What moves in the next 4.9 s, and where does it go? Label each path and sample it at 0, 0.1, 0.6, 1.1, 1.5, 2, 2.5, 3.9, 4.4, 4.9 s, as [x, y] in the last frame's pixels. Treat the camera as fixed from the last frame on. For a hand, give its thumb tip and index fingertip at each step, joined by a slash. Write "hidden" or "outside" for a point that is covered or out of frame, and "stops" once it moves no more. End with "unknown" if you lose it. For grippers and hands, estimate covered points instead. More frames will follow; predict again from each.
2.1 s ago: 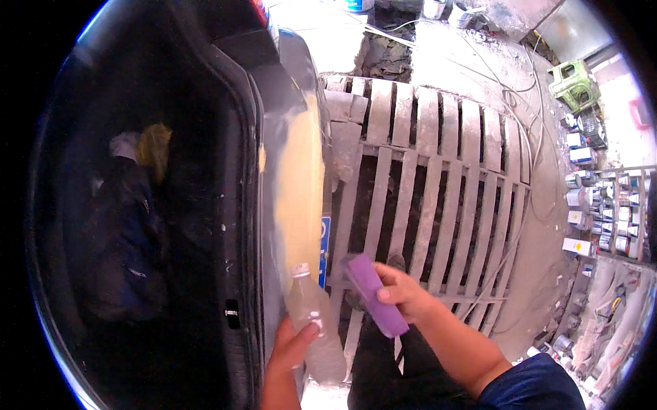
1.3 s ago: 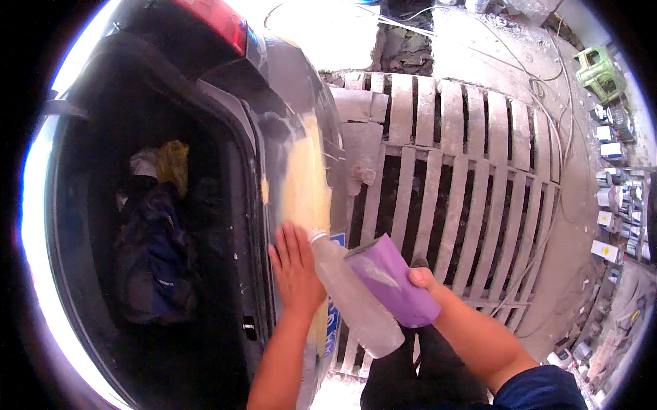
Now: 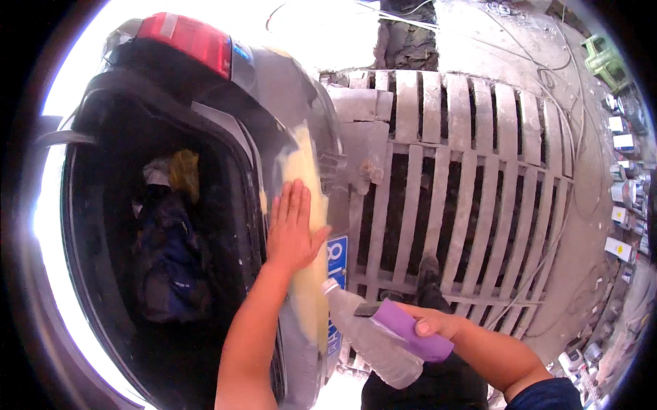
clear plastic water bottle: [374, 338] [375, 341] [364, 377] [349, 409] [356, 400] [353, 403] [360, 398] [356, 389] [341, 392] [277, 376]
sanding block with purple sandpaper: [407, 328] [408, 331] [393, 374] [372, 409] [381, 402] [377, 401] [385, 397] [383, 389] [358, 403] [328, 334]
left hand: [321, 224]/[300, 185] [318, 210]/[299, 174] [333, 280]/[299, 249] [336, 343]/[310, 324] [332, 298]/[296, 274] [335, 348]/[308, 332] [342, 328]/[316, 303] [345, 329]/[318, 312] [341, 373]/[331, 371] [293, 363]/[280, 348]
right hand: [417, 328]/[366, 313] [417, 333]/[368, 317] [398, 381]/[367, 352] outside/[352, 386] [384, 409]/[359, 380] [379, 407]/[356, 384] [387, 405]/[366, 379] [388, 397]/[365, 367] outside/[349, 373] [346, 350]/[317, 336]

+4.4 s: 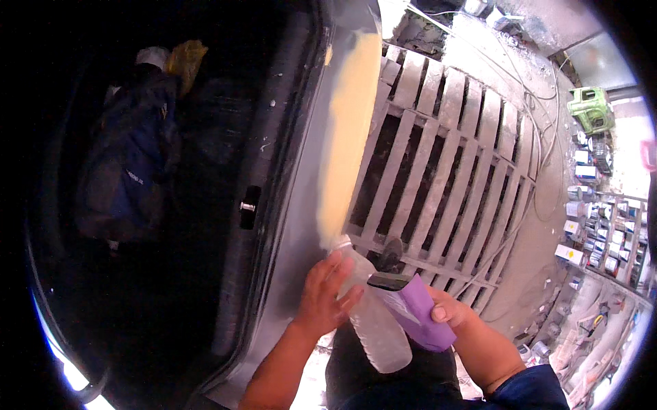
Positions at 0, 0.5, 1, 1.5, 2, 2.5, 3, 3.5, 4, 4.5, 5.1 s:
clear plastic water bottle: [373, 310] [259, 301] [260, 304] [263, 303] [262, 305] [267, 305] [265, 304] [266, 301] [262, 302] stops
sanding block with purple sandpaper: [414, 311] [360, 221] [336, 185] [334, 150] [337, 186] [337, 195] [345, 133] [345, 110] [341, 144] [340, 224] [341, 202]
left hand: [355, 293]/[359, 278] [288, 278]/[271, 255] [283, 293]/[261, 265] [282, 303]/[262, 265] [279, 310]/[249, 266] [282, 305]/[250, 265] [286, 311]/[253, 268] [281, 308]/[257, 265] [277, 303]/[257, 259] [272, 295]/[257, 261] [272, 297]/[256, 259]
right hand: [439, 311]/[378, 283] [374, 251]/[349, 218] [355, 214]/[324, 198] [352, 186]/[324, 163] [352, 215]/[321, 194] [352, 212]/[322, 192] [353, 163]/[328, 135] [352, 132]/[333, 104] [349, 171]/[328, 144] [352, 253]/[325, 233] [349, 238]/[324, 214]

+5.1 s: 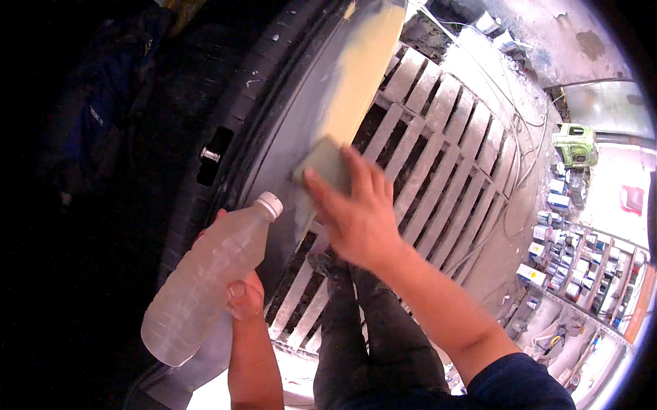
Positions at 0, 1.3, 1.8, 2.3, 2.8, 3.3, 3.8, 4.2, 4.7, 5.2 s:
clear plastic water bottle: [206, 282] [210, 283] [213, 280] [210, 282] [207, 283] [201, 277] [199, 277] [200, 275] [198, 264] [199, 262]
sanding block with purple sandpaper: [328, 171] [342, 97] [364, 63] [370, 53] [376, 71] [372, 89] [355, 112] [343, 143] [350, 144] [365, 120]
left hand: [226, 281]/[211, 229] [243, 264]/[220, 234] [235, 284]/[215, 233] [236, 283]/[216, 239] [238, 267]/[215, 242] [217, 297]/[201, 233] [215, 295]/[201, 234] [216, 294]/[203, 230] [216, 277]/[206, 221] [215, 284]/[203, 217]
right hand: [329, 217]/[307, 181] [340, 132]/[331, 98] [353, 85]/[352, 54] [358, 79]/[354, 52] [367, 91]/[366, 60] [360, 113]/[362, 80] [344, 141]/[342, 105] [335, 175]/[330, 138] [336, 175]/[338, 139] [352, 141]/[358, 107]

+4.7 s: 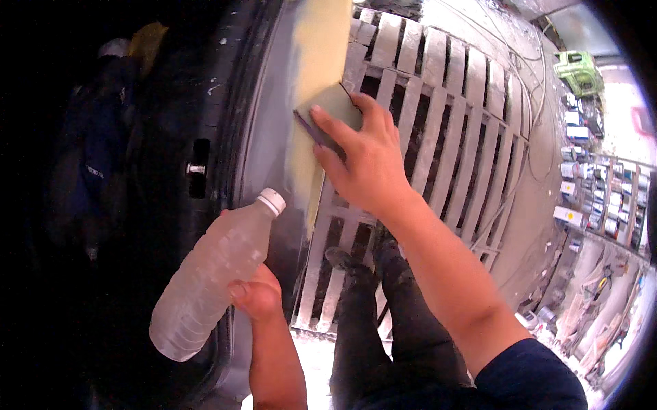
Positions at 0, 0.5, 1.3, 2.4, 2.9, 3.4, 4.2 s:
clear plastic water bottle: [212, 277] [210, 275] [337, 285] [449, 122] [447, 165] [438, 207] [377, 327]
sanding block with purple sandpaper: [332, 118] [341, 90] [399, 289] [485, 140] [477, 176] [467, 211] [415, 322]
left hand: [230, 286]/[213, 234] [227, 293]/[207, 231] [308, 282]/[324, 252] [341, 2]/outside [327, 58]/[323, 18] [324, 117]/[310, 59] [312, 236]/[290, 189]
right hand: [327, 154]/[316, 116] [334, 115]/[328, 78] [444, 283]/[348, 255] [523, 122]/[407, 126] [510, 150]/[399, 165] [501, 185]/[393, 198] [448, 317]/[355, 293]

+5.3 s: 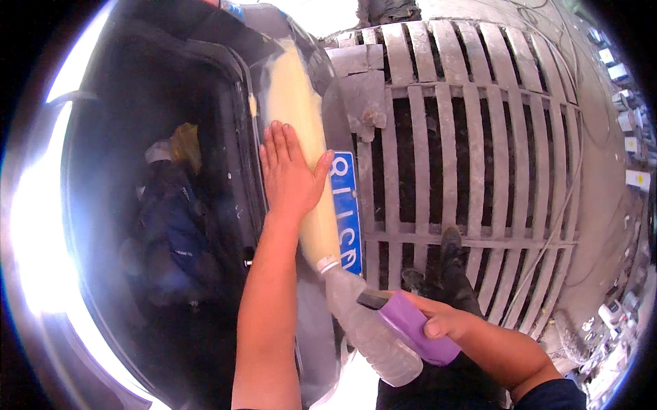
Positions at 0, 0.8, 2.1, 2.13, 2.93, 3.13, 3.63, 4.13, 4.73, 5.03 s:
clear plastic water bottle: [371, 325] [362, 280] [239, 253] [238, 254] [235, 252] [234, 247] [228, 247] stops
sanding block with purple sandpaper: [412, 326] [410, 278] [306, 150] [310, 161] [307, 168] [293, 115] [299, 143] [304, 166] [293, 111] [292, 112]
left hand: [327, 157]/[285, 127] [341, 242]/[310, 212] [249, 221]/[241, 204] [247, 221]/[240, 204] [246, 230]/[236, 206] [248, 229]/[236, 200] [244, 239]/[231, 203] stops
right hand: [428, 327]/[368, 300] [425, 279]/[370, 246] [328, 167]/[289, 150] [331, 174]/[293, 156] [325, 187]/[292, 165] [315, 147]/[285, 123] [313, 162]/[290, 139] [316, 181]/[292, 157] [309, 140]/[287, 118] [306, 145]/[284, 123]

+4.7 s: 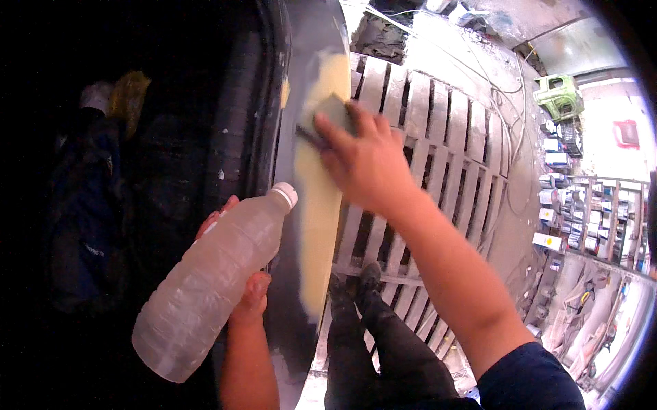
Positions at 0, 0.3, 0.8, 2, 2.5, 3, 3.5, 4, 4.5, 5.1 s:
clear plastic water bottle: [211, 284] [210, 282] [209, 283] [213, 287] [351, 310] [358, 297] [386, 291] [394, 341] [394, 370] [294, 405]
sanding block with purple sandpaper: [330, 126] [328, 127] [321, 147] [357, 102] [404, 308] [399, 291] [423, 282] [424, 327] [419, 356] [383, 393]
left hand: [259, 282]/[204, 213] [258, 283]/[205, 212] [252, 280]/[205, 211] [263, 272]/[217, 217] [319, 288]/[331, 259] [300, 257]/[294, 205] [332, 126]/[305, 73] [318, 254]/[282, 206] [303, 344]/[279, 318] [293, 358]/[272, 336]
right hand: [333, 167]/[319, 130] [327, 170]/[312, 134] [322, 179]/[308, 144] [346, 132]/[366, 90] [440, 303]/[363, 285] [431, 284]/[364, 276] [458, 282]/[388, 269] [457, 319]/[373, 321] [447, 351]/[369, 352] [407, 397]/[346, 362]

